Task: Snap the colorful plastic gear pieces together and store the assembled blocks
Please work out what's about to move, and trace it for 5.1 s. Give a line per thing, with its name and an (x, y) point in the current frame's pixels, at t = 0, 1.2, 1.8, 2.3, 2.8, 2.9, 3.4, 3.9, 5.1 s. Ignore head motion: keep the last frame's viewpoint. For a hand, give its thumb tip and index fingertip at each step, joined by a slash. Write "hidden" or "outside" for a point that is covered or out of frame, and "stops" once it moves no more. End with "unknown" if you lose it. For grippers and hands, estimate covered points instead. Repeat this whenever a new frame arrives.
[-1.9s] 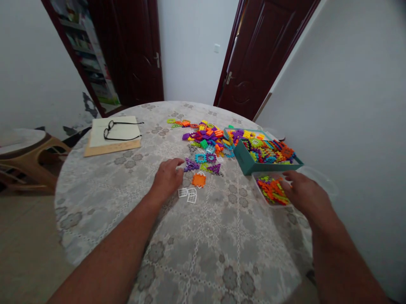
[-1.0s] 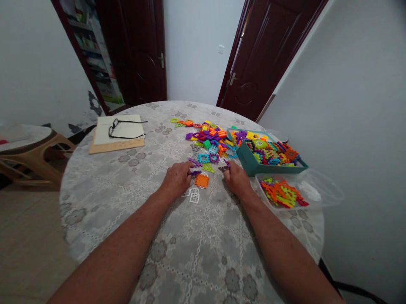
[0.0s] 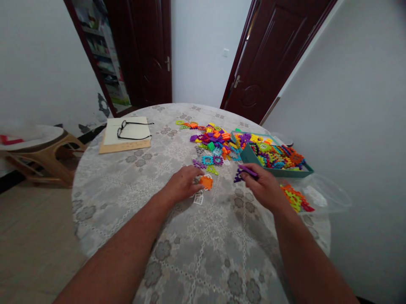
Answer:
orange square piece: (206, 182) (204, 186) (201, 179) (195, 174) (192, 170) (191, 169) (192, 171) hidden hidden
purple square frame piece: (218, 160) (217, 161) (224, 161) (198, 171) (196, 167) (196, 167) (195, 167) hidden hidden
blue square frame piece: (207, 160) (207, 160) (207, 160) (207, 160) (210, 165) (210, 166) (204, 167) (194, 168) (199, 172)
light blue gear piece: (217, 152) (217, 152) (217, 152) (217, 152) (217, 152) (217, 152) (217, 152) (218, 163) (202, 174)
left hand: (203, 186)/(205, 178) (203, 193)/(204, 180) (198, 186)/(205, 168) (199, 177)/(204, 165) (198, 172)/(198, 170) (199, 172)/(198, 169) (198, 172)/(199, 164) (194, 167)/(194, 162) (205, 175)/(205, 168)
right hand: (242, 176)/(238, 171) (218, 167)/(216, 160) (224, 163)/(221, 158) (204, 172)/(198, 165) (211, 170)/(210, 160) (212, 171)/(210, 160) (205, 173)/(204, 161) (216, 167)/(217, 160) (210, 171)/(208, 161)

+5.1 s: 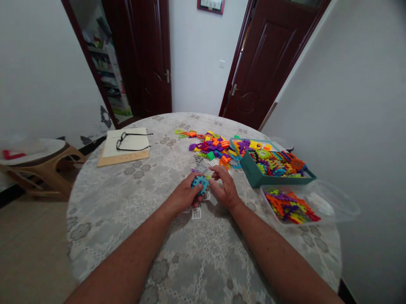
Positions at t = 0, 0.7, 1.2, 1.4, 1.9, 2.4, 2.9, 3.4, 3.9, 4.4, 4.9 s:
blue square frame piece: (197, 183) (177, 171) (189, 174) (194, 178) (218, 189) hidden hidden hidden hidden hidden hidden
light blue gear piece: (201, 185) (178, 172) (189, 174) (193, 177) (217, 188) hidden hidden hidden hidden hidden hidden
light blue gear piece: hidden (193, 182) (200, 173) (195, 176) (216, 187) hidden hidden hidden hidden hidden hidden
left hand: (205, 186)/(205, 177) (181, 172)/(178, 163) (194, 170)/(189, 166) (199, 178)/(195, 171) (211, 194)/(211, 172) (203, 182)/(202, 170) (190, 177)/(193, 170) (190, 180)/(193, 172) (191, 186)/(197, 176) (194, 188)/(198, 174) (197, 188)/(197, 184)
right hand: (209, 181)/(207, 170) (197, 190)/(197, 180) (201, 182)/(202, 168) (197, 188)/(196, 173) (220, 190)/(217, 184) (293, 175)/(283, 165) (286, 217)/(274, 204) unknown

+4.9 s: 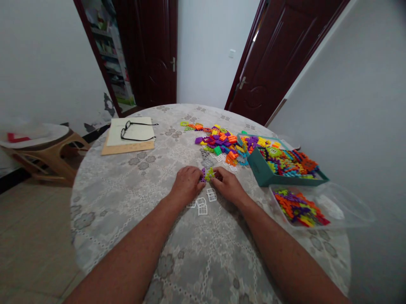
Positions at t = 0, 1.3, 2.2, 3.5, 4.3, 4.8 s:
lime green triangle piece: (210, 174) (209, 177) (212, 180) (262, 166) hidden hidden
purple triangle piece: (203, 175) (206, 179) (209, 184) (268, 164) hidden hidden
left hand: (203, 184)/(202, 179) (206, 186)/(209, 170) (209, 192)/(210, 174) (203, 179)/(210, 169) (195, 173)/(198, 169) (193, 174)/(197, 169)
right hand: (213, 178)/(211, 174) (209, 182)/(203, 175) (210, 182)/(212, 180) (266, 170)/(262, 167) (259, 183)/(254, 181) (202, 164)/(208, 160)

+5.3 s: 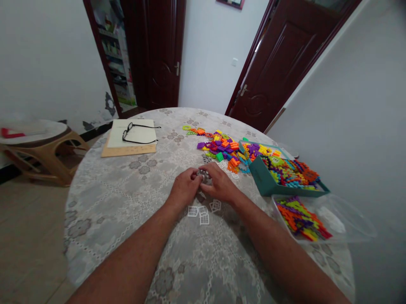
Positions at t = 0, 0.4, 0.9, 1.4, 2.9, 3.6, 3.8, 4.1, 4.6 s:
gray triangle piece: (204, 176) (190, 170) (188, 169) (197, 168) hidden hidden hidden hidden hidden
gray triangle piece: (207, 159) (207, 160) (207, 167) (252, 183) hidden hidden hidden hidden hidden
white window grid piece: (192, 211) (192, 211) (192, 211) (192, 211) (192, 211) (205, 208) (212, 206) (212, 204) (218, 204)
white window grid piece: (204, 217) (204, 217) (204, 217) (204, 217) (204, 217) (213, 212) (218, 210) (221, 211) (224, 212)
white window grid piece: (216, 205) (216, 205) (216, 205) (216, 205) (216, 205) (216, 205) (221, 206) (222, 206) (228, 207)
left hand: (201, 176)/(202, 174) (192, 169)/(191, 168) (193, 169)/(190, 166) (198, 170)/(194, 166) (201, 171)/(198, 169) (205, 219)/(202, 207) (209, 212)/(209, 203) (214, 211)/(214, 203) (221, 209)/(221, 206)
right hand: (202, 182)/(199, 169) (203, 167)/(205, 161) (207, 170)/(208, 163) (257, 189)/(252, 181) (318, 184)/(312, 177) (222, 212)/(219, 209) (226, 210)/(219, 206) (230, 211)/(221, 206) (227, 210)/(226, 209)

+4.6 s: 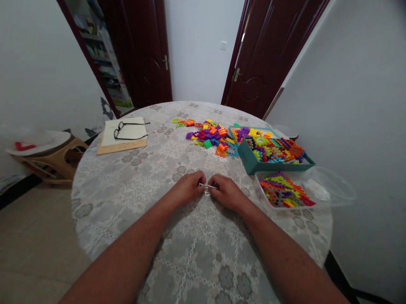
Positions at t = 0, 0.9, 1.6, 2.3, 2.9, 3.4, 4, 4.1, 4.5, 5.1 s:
white window grid piece: (202, 185) (208, 190) (206, 179) (279, 174) hidden hidden hidden hidden hidden hidden
white window grid piece: (207, 191) (211, 190) (208, 179) (284, 174) hidden hidden hidden hidden hidden hidden
white window grid piece: (211, 187) (217, 186) (209, 180) (285, 174) hidden hidden hidden hidden hidden hidden
pile of colorful plastic blocks: (211, 136) (211, 136) (211, 136) (211, 136) (211, 136) (211, 136) (211, 138) (212, 139) (210, 144) (205, 166)
left hand: (204, 189)/(204, 187) (208, 197)/(208, 190) (210, 180)/(204, 181) (217, 185)/(211, 187) (217, 188)/(212, 190) (208, 174)/(208, 171) (197, 171)/(192, 152) (197, 171)/(192, 152) (200, 173)/(191, 150) (198, 164)/(189, 149)
right hand: (211, 189)/(209, 188) (218, 191)/(212, 187) (206, 189)/(202, 177) (278, 174)/(275, 170) (340, 177)/(332, 168) (223, 171)/(218, 157) (206, 120)/(211, 120) (206, 121)/(211, 122) (203, 130)/(208, 133) (193, 151)/(203, 147)

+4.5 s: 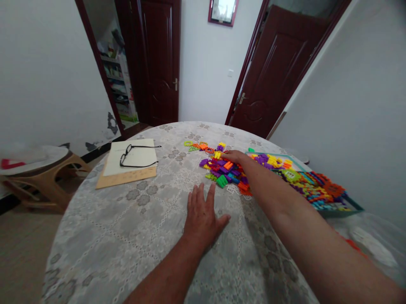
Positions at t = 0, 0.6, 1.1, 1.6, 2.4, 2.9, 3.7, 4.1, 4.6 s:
pile of colorful plastic blocks: (227, 171) (229, 204) (229, 210) (230, 209) (231, 217) (236, 224) (239, 223) stops
left hand: (225, 215)/(214, 185) (225, 206)/(212, 184) (221, 200)/(211, 185) (229, 211)/(221, 194) (222, 202)/(217, 194) (223, 202)/(216, 194) (242, 248)/(231, 210) (215, 214)/(208, 203) (213, 215)/(212, 211)
right hand: (221, 155)/(225, 158) (214, 184)/(222, 177) (236, 167)/(241, 167) (236, 182)/(239, 182) (249, 226)/(252, 209) (258, 237)/(250, 219) (251, 242)/(244, 225) (293, 237)/(274, 227) (275, 253)/(271, 224)

